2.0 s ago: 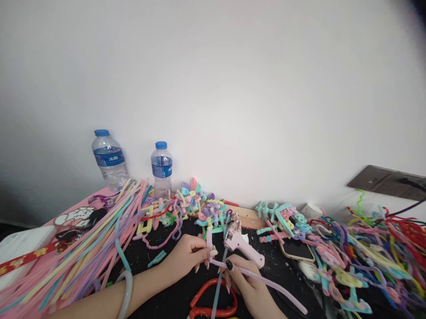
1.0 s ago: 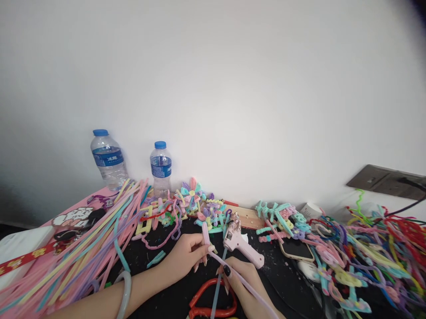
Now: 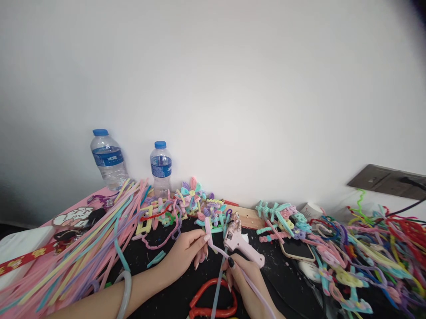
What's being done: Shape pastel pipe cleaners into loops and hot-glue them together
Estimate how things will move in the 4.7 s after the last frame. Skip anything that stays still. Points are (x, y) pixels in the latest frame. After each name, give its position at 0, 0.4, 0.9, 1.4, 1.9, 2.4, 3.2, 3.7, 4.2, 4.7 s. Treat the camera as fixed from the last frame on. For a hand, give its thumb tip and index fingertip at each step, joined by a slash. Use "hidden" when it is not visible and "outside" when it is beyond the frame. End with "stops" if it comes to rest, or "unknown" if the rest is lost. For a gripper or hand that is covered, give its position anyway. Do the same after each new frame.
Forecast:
lavender pipe cleaner with looped end: (236, 264) (241, 257) (237, 264) (229, 267) (222, 269) stops
pale pink hot glue gun: (239, 243) (239, 243) (239, 243) (239, 243) (235, 239) (237, 236) (248, 246) stops
right hand: (230, 258)/(222, 275) (237, 253)/(229, 272) (233, 260)/(225, 276) (225, 272)/(220, 281) (242, 255)/(237, 238) (246, 248)/(243, 235) (238, 251)/(233, 241) (236, 251)/(230, 241) (238, 252)/(232, 240) (238, 252)/(233, 237)

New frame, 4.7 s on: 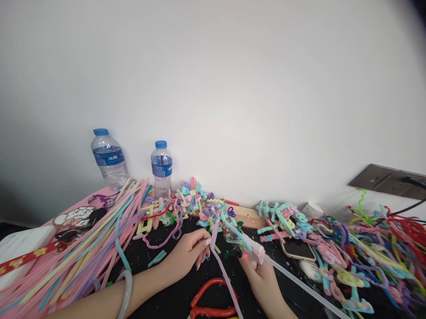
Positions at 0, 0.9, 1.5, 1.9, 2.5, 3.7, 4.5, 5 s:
right hand: (239, 252)/(234, 237) (238, 253)/(231, 243) (237, 253)/(230, 241) (237, 255)/(229, 244) (237, 257)/(231, 260) (236, 258)/(231, 261) (236, 259)/(233, 265) (236, 258)/(232, 265)

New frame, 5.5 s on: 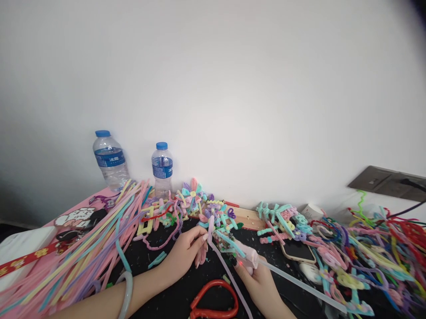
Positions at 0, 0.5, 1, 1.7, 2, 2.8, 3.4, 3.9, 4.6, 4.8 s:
right hand: (236, 260)/(232, 266) (237, 260)/(231, 261) (237, 258)/(230, 257) (236, 256)/(229, 244) (238, 255)/(231, 245) (238, 254)/(231, 243) (237, 255)/(229, 245) (236, 258)/(231, 260) (236, 258)/(230, 260) (235, 259)/(231, 263)

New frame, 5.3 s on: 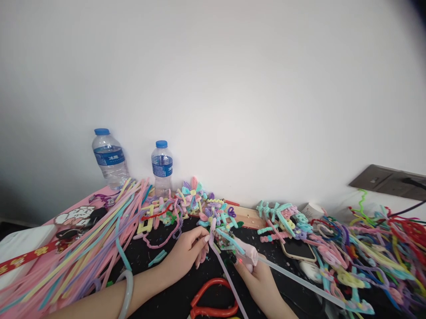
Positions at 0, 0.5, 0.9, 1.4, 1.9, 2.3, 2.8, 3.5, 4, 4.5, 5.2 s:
lavender pipe cleaner with looped end: (224, 269) (224, 268) (226, 268) (231, 265) (232, 266) (225, 267) (213, 273) (224, 270) (236, 263) (236, 263) (233, 266)
pale pink hot glue gun: (244, 250) (244, 250) (244, 250) (244, 250) (250, 239) (249, 232) (248, 230) (244, 235) stops
right hand: (235, 257)/(232, 264) (236, 258)/(230, 262) (235, 258)/(230, 261) (236, 258)/(232, 264) (249, 246)/(245, 231) (252, 246)/(254, 227) (258, 249)/(253, 228) (231, 276)/(228, 270) (238, 263)/(232, 271) (235, 262)/(232, 276) (232, 264)/(232, 282)

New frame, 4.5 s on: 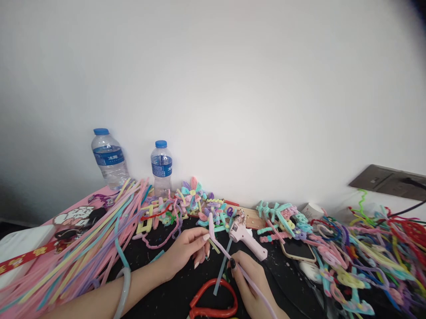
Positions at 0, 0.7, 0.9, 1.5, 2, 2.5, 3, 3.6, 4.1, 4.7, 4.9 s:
right hand: (235, 263)/(232, 277) (231, 265)/(231, 283) stops

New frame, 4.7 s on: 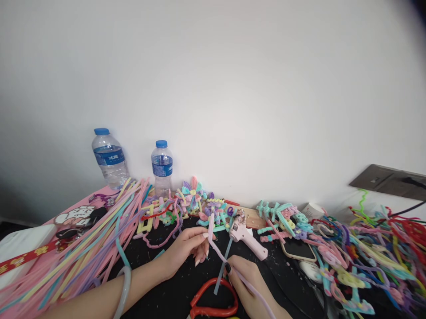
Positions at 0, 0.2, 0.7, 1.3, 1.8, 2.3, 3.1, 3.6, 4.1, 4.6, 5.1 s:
left hand: (210, 233)/(212, 244) (210, 233)/(213, 243) (211, 234)/(212, 244) (212, 233)/(210, 245) (210, 234)/(210, 245) (208, 231)/(213, 241) (209, 229)/(206, 246) (209, 231)/(206, 247) (212, 233)/(206, 249) stops

